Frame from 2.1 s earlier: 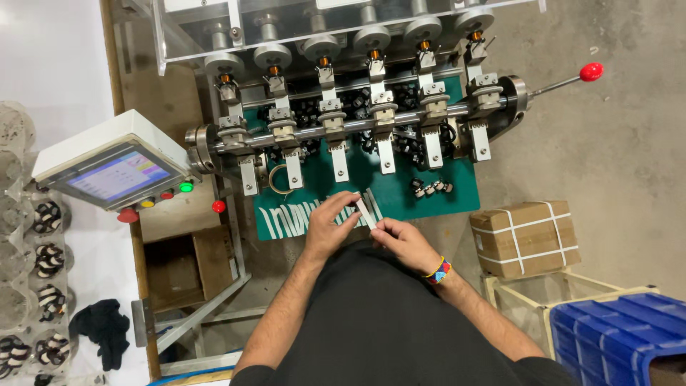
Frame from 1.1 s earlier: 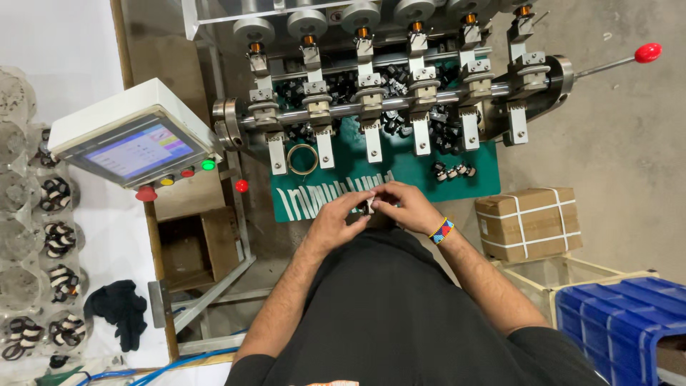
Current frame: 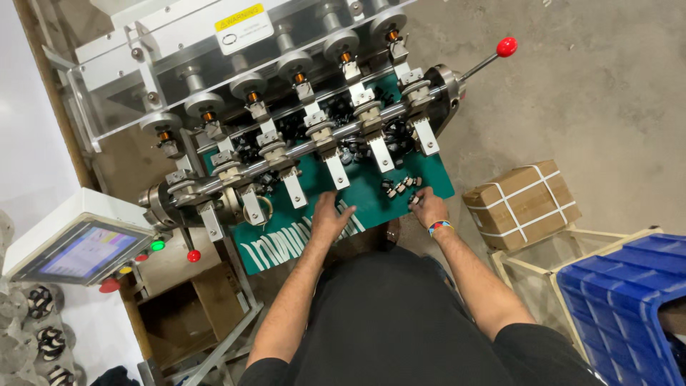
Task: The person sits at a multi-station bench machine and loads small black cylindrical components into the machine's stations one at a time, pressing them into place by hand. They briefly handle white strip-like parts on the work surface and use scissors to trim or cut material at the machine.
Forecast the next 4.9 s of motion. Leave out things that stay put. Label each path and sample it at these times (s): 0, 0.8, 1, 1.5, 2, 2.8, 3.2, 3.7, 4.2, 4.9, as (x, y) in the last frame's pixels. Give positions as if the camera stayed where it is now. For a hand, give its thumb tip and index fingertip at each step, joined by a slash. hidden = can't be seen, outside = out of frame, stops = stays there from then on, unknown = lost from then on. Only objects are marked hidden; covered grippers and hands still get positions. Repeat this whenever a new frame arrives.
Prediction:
left hand: (357, 204)/(337, 187) (351, 151)/(342, 140) (352, 156)/(341, 141) (344, 151)/(335, 141) (334, 153)/(338, 154) (330, 210)/(346, 221) (354, 201)/(367, 212) (401, 195)/(412, 206) (391, 211)/(389, 199) (393, 207)/(386, 199)
right hand: (405, 201)/(416, 188) (453, 268)/(453, 267) (455, 275)/(457, 276) (447, 264)/(455, 258) (411, 243)/(415, 237) (345, 225)/(344, 207) (363, 219)/(362, 204) (418, 202)/(412, 191) (427, 159)/(416, 166) (404, 190)/(391, 205)

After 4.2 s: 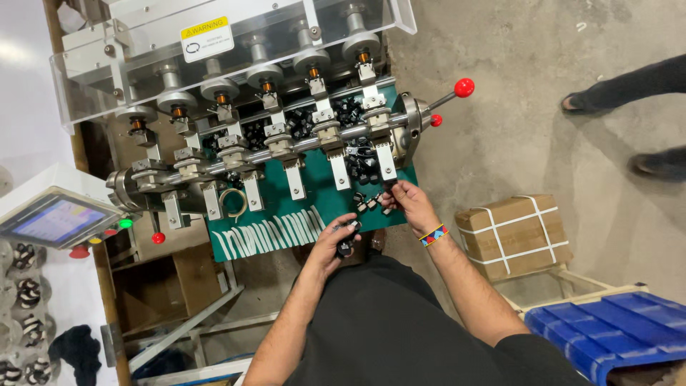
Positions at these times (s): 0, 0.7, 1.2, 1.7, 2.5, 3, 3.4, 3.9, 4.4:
left hand: (352, 226)/(355, 214) (352, 224)/(350, 214) (337, 211)/(349, 222) (321, 228)/(327, 217) (303, 221)/(310, 216) (288, 234)/(287, 223) (282, 239)/(280, 222) (256, 250)/(264, 238) (248, 227)/(263, 226)
right hand: (393, 181)/(384, 186) (367, 208)/(354, 220) (351, 221)/(345, 218) (351, 191)/(347, 193) (312, 233)/(314, 221) (316, 195)/(311, 198) (289, 232)/(288, 229) (279, 213)/(279, 208) (246, 259)/(247, 242)

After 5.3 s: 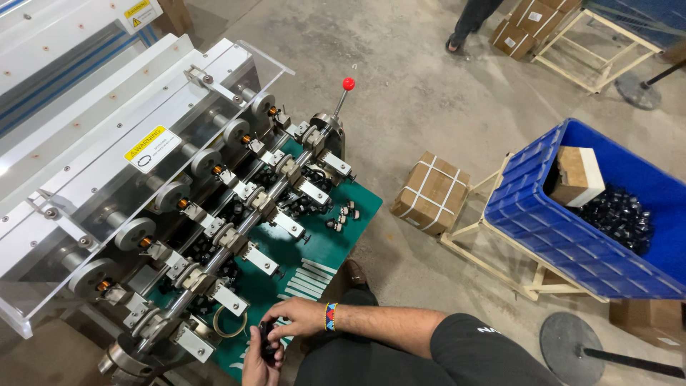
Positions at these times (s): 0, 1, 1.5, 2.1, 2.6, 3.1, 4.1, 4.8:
black plastic bobbin: hidden hidden hidden (237, 366) (214, 358) (212, 356) (212, 356) hidden
left hand: (248, 321)/(275, 315) (260, 328)/(265, 320) (262, 333)/(261, 323) (261, 350)/(247, 345) (233, 365)/(221, 359) (274, 372)/(268, 368) (307, 340)/(307, 348) (340, 358)/(342, 368)
right hand: (270, 338)/(261, 325) (247, 314)/(245, 315) (243, 312)/(243, 310) (255, 348)/(247, 340) (231, 345)/(230, 347) (250, 360)/(244, 349) (342, 237)/(330, 225) (335, 238)/(319, 230)

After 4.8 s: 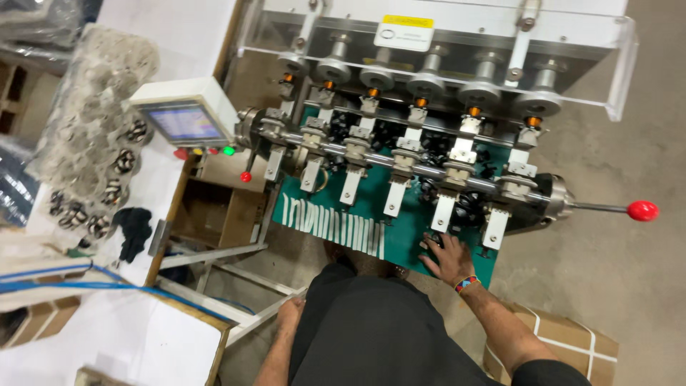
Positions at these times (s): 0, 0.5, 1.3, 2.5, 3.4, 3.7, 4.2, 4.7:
black cloth: (133, 228) (133, 228) (133, 228) (133, 228) (133, 228) (133, 228) (130, 222) (230, 243)
bunch of taped black coils: (433, 240) (433, 240) (433, 240) (395, 241) (180, 346) (142, 359) stops
left hand: (312, 292)/(306, 296) (310, 296)/(304, 300) (309, 300)/(303, 303) (294, 316)/(290, 321) (248, 338)/(252, 334) (231, 323)/(228, 310) (139, 227)/(117, 207) (201, 232)/(217, 236)
right hand: (423, 255)/(425, 234) (410, 252)/(414, 231) (428, 257)/(435, 238) (386, 228)/(385, 225) (188, 357)/(176, 352) (151, 366)/(127, 353) (312, 267)/(322, 251) (273, 267)/(272, 247)

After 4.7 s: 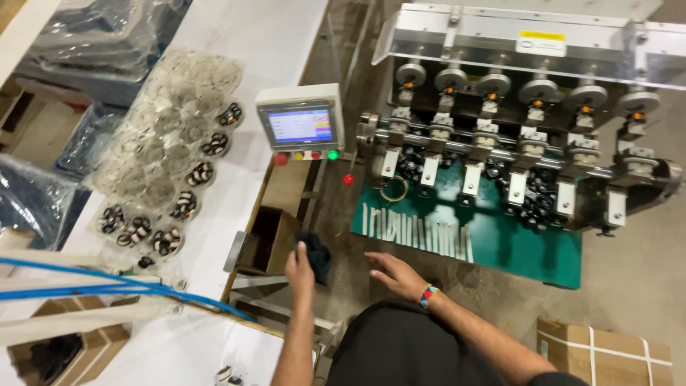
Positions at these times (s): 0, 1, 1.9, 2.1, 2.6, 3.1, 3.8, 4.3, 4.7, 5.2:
black cloth: (314, 255) (421, 259) (390, 226) (369, 230) (398, 235) (362, 231) (213, 262) (207, 255) (207, 255) hidden
roll of masking tape: (393, 189) (393, 189) (393, 189) (393, 189) (393, 189) (393, 189) (393, 189) (407, 214) (475, 279) (509, 299)
left hand: (300, 238)/(307, 245) (424, 245)/(421, 233) (380, 215)/(383, 224) (353, 213)/(367, 216) (404, 230)/(404, 215) (357, 216)/(368, 231) (209, 233)/(196, 239) (355, 230)/(349, 219) (475, 284)/(467, 272) (519, 253)/(514, 248)
right hand: (373, 273)/(368, 254) (419, 264)/(410, 253) (387, 256)/(376, 246) (383, 248)/(372, 232) (394, 231)/(386, 238) (366, 237)/(364, 238) (406, 206)/(396, 188) (405, 228)/(407, 225) (469, 291)/(471, 287) (513, 284)/(498, 294)

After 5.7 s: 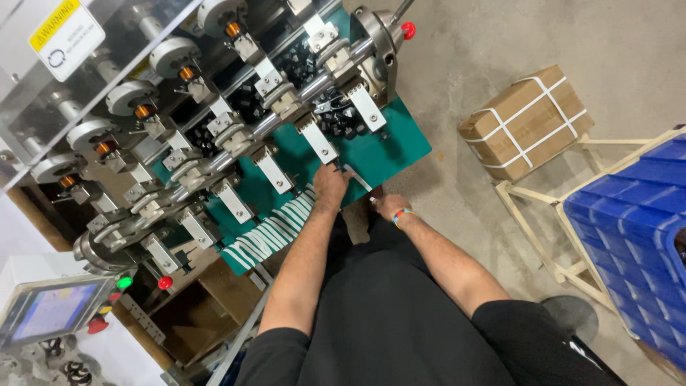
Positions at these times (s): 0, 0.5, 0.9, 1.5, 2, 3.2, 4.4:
roll of masking tape: (376, 202) (374, 214) (366, 205) (371, 217) (363, 207) (353, 221) (348, 227)
white tape strip: hidden (360, 199) (354, 183) stops
white tape strip: hidden hidden hidden (355, 200) (346, 185) stops
left hand: (356, 167)/(340, 150) (356, 181)/(347, 177) (354, 174)/(341, 163) (351, 183)/(340, 181) (345, 190)/(328, 177) (349, 219)/(337, 209) (351, 221)/(338, 216)
right hand: (367, 193)/(370, 206) (364, 204)/(364, 216) (359, 195)/(365, 212) (363, 205)/(360, 219) (352, 206)/(363, 208) (339, 229)/(348, 225) (334, 235)/(338, 227)

